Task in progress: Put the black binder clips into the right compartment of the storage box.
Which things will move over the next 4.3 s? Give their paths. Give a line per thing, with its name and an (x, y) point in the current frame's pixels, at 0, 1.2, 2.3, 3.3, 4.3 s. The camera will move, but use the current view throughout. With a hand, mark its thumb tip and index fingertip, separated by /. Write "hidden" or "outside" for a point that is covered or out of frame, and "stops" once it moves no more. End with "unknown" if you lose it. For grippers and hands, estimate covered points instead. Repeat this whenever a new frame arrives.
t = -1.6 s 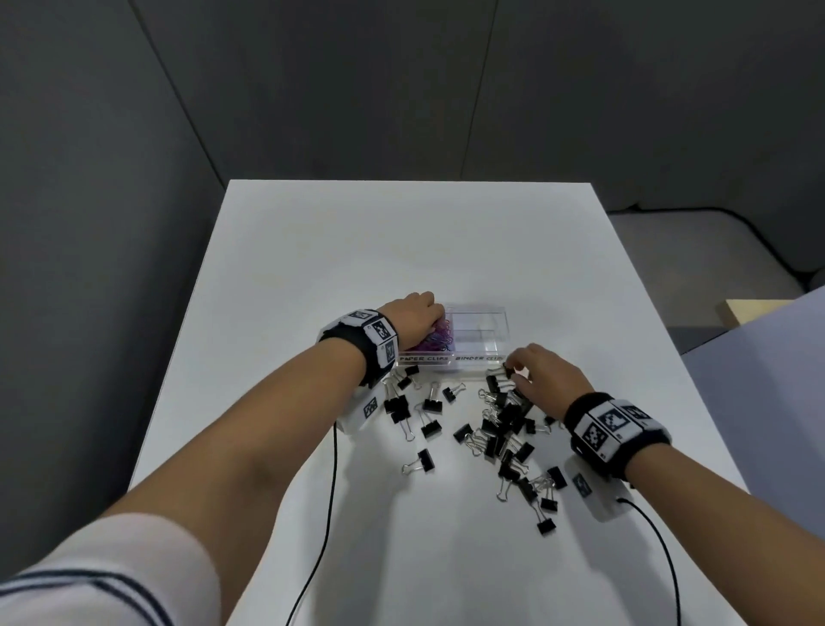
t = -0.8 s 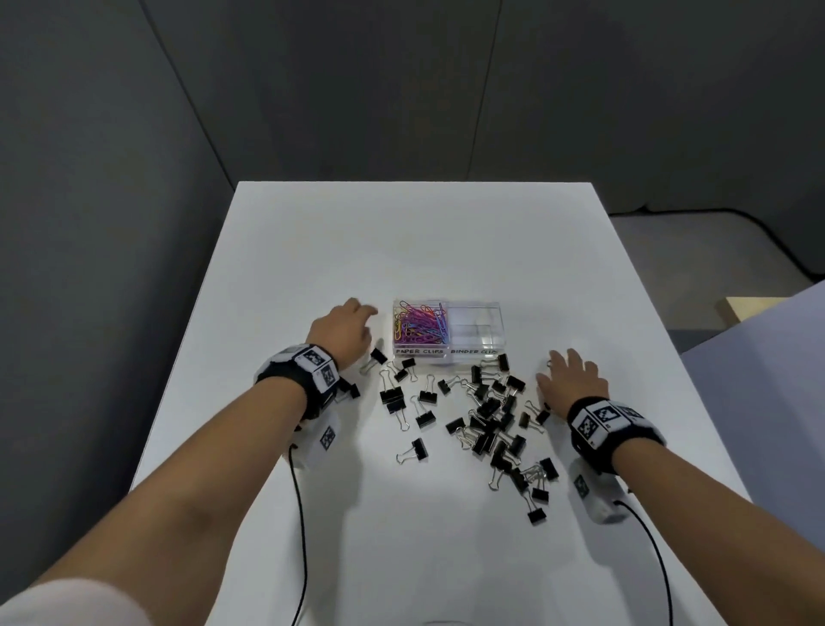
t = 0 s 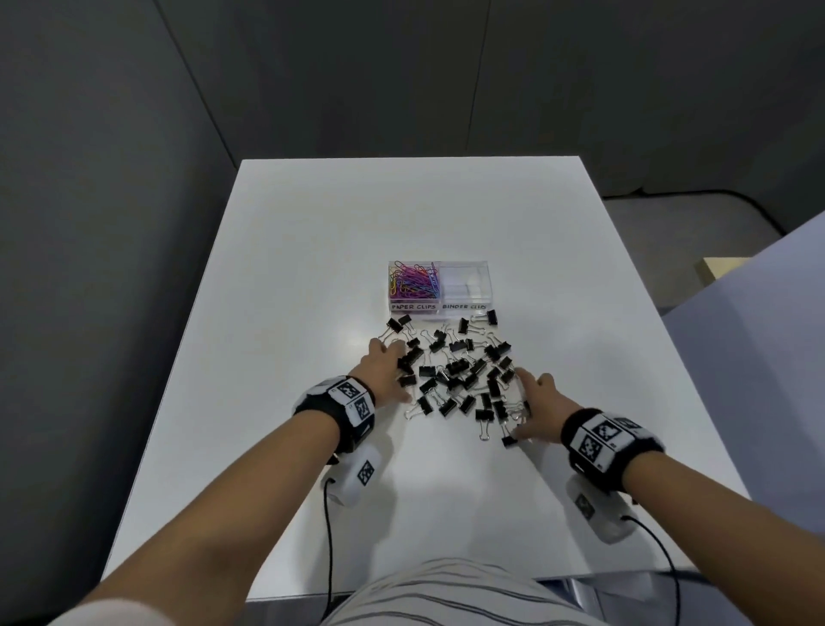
left hand: (411, 397)/(404, 346) (439, 407)/(433, 372) (434, 388)/(436, 372) (467, 272)/(471, 260) (421, 356)/(419, 328)
right hand: (509, 435)/(513, 369) (482, 413)/(483, 370) (490, 376)/(486, 374) (498, 268)/(479, 258) (507, 377)/(505, 342)

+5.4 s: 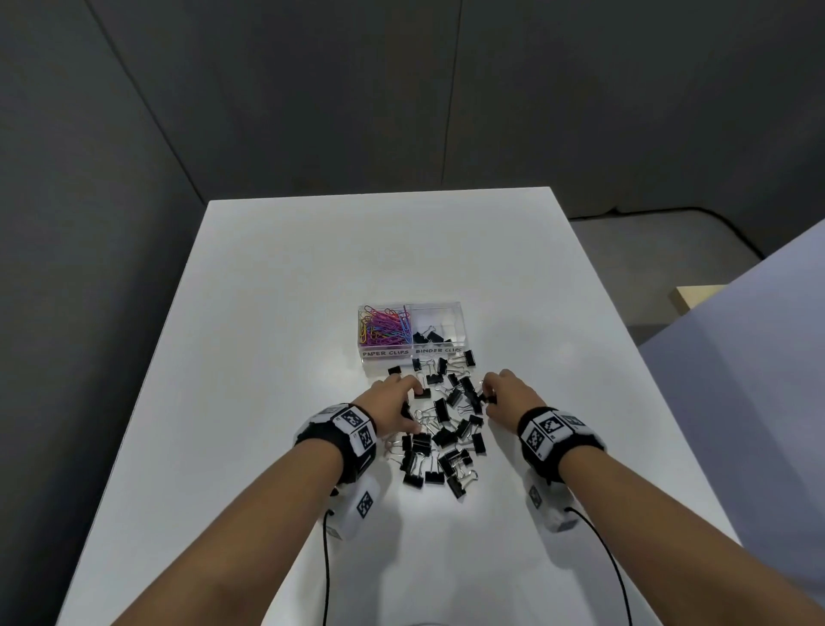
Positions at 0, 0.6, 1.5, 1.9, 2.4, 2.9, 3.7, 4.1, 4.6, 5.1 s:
left hand: (420, 428)/(418, 393) (417, 419)/(412, 404) (414, 376)/(421, 354) (431, 334)/(445, 313) (431, 368)/(441, 356) (425, 401)/(431, 363) (439, 418)/(435, 383) (429, 420)/(435, 386) (418, 394)/(424, 390) (404, 335)/(412, 335)
right hand: (493, 404)/(488, 398) (462, 402)/(473, 381) (479, 335)/(464, 332) (481, 318)/(466, 301) (459, 389)/(462, 354) (449, 409)/(460, 374) (454, 409)/(455, 391) (457, 406)/(462, 393) (474, 401)/(472, 390) (446, 321)/(447, 311)

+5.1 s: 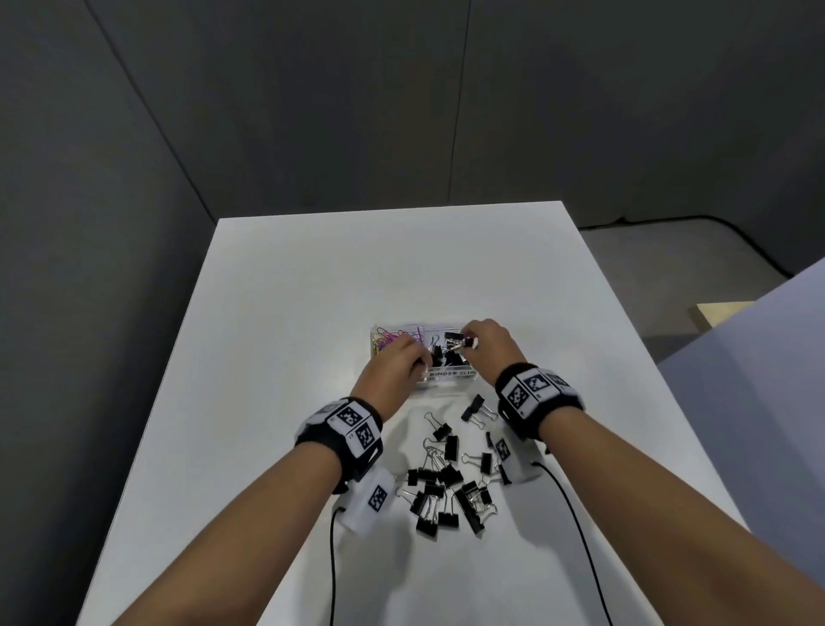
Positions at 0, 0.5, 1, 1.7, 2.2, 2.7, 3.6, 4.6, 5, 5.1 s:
black binder clip: hidden hidden hidden (516, 458) (515, 459) (512, 445) (494, 418) hidden hidden hidden
left hand: (419, 360)/(427, 360) (451, 351)/(469, 349) (452, 461)/(462, 432) (425, 427)/(437, 428) (442, 466)/(441, 439) (442, 449)/(442, 428) (443, 333)/(460, 320) (441, 446)/(448, 429) (415, 436)/(423, 422) (418, 445)/(425, 427)
right hand: (461, 344)/(462, 332) (505, 395)/(489, 381) (479, 429)/(472, 413) (516, 415)/(505, 419) (511, 472)/(514, 437) (512, 447)/(509, 433) (482, 331)/(468, 324) (504, 443)/(502, 442) (502, 434)/(488, 421) (486, 436)/(479, 422)

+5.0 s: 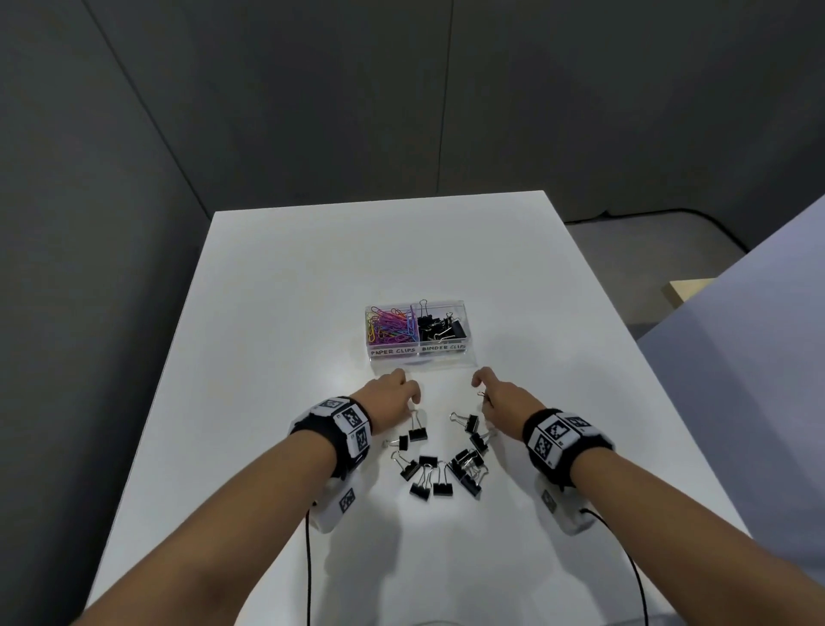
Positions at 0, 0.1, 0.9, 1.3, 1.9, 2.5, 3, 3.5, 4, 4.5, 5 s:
black binder clip: hidden hidden hidden hidden hidden (445, 423) (428, 391) (428, 391) hidden hidden hidden
black binder clip: (418, 434) (418, 434) (425, 424) (417, 424) (396, 434) (406, 407) (409, 312) hidden hidden hidden hidden
black binder clip: (472, 423) (472, 423) (486, 409) hidden hidden hidden hidden hidden hidden hidden hidden
black binder clip: (478, 443) (478, 443) (478, 443) (481, 446) (490, 430) (467, 420) (441, 306) hidden hidden hidden hidden
left hand: (409, 404)/(417, 392) (412, 411)/(419, 397) (424, 430)/(428, 407) (421, 429)/(419, 410) (397, 449)/(401, 422) (413, 413)/(406, 405) (415, 319)/(413, 309) (456, 326)/(460, 317) (431, 400)/(444, 394) (413, 408)/(423, 398) (398, 419)/(417, 416)
right hand: (491, 400)/(478, 389) (475, 402)/(469, 391) (487, 412)/(482, 402) (483, 433)/(474, 427) (482, 442)/(480, 418) (456, 421)/(455, 416) (445, 315)/(436, 295) (490, 349)/(480, 349) (473, 436)/(461, 424) (488, 420)/(486, 428) (473, 453)/(476, 445)

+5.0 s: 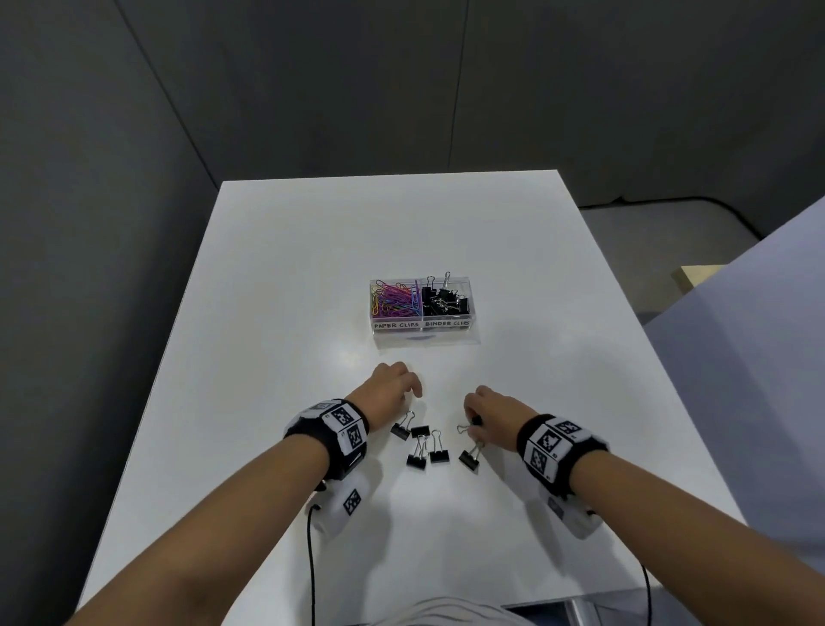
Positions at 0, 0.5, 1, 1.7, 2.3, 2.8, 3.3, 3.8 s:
black binder clip: (440, 456) (440, 456) (440, 456) (436, 448) (447, 436) (451, 433) (445, 408) (418, 392)
black binder clip: (416, 461) (416, 461) (426, 451) (418, 425) hidden hidden hidden hidden
black binder clip: (469, 459) (469, 459) (476, 441) hidden hidden hidden hidden hidden
left hand: (399, 390)/(417, 389) (426, 429)/(411, 407) (414, 406)/(415, 406) (416, 432)/(417, 409) (425, 411)/(410, 411) (457, 417)/(429, 412) (451, 414)/(430, 395) (413, 384)/(403, 385)
right hand: (471, 427)/(474, 419) (472, 441)/(468, 437) (462, 454)/(473, 435) (445, 449)/(461, 444) (458, 434)/(471, 434) (464, 433)/(475, 423) (472, 431)/(479, 420) (478, 322)/(474, 324)

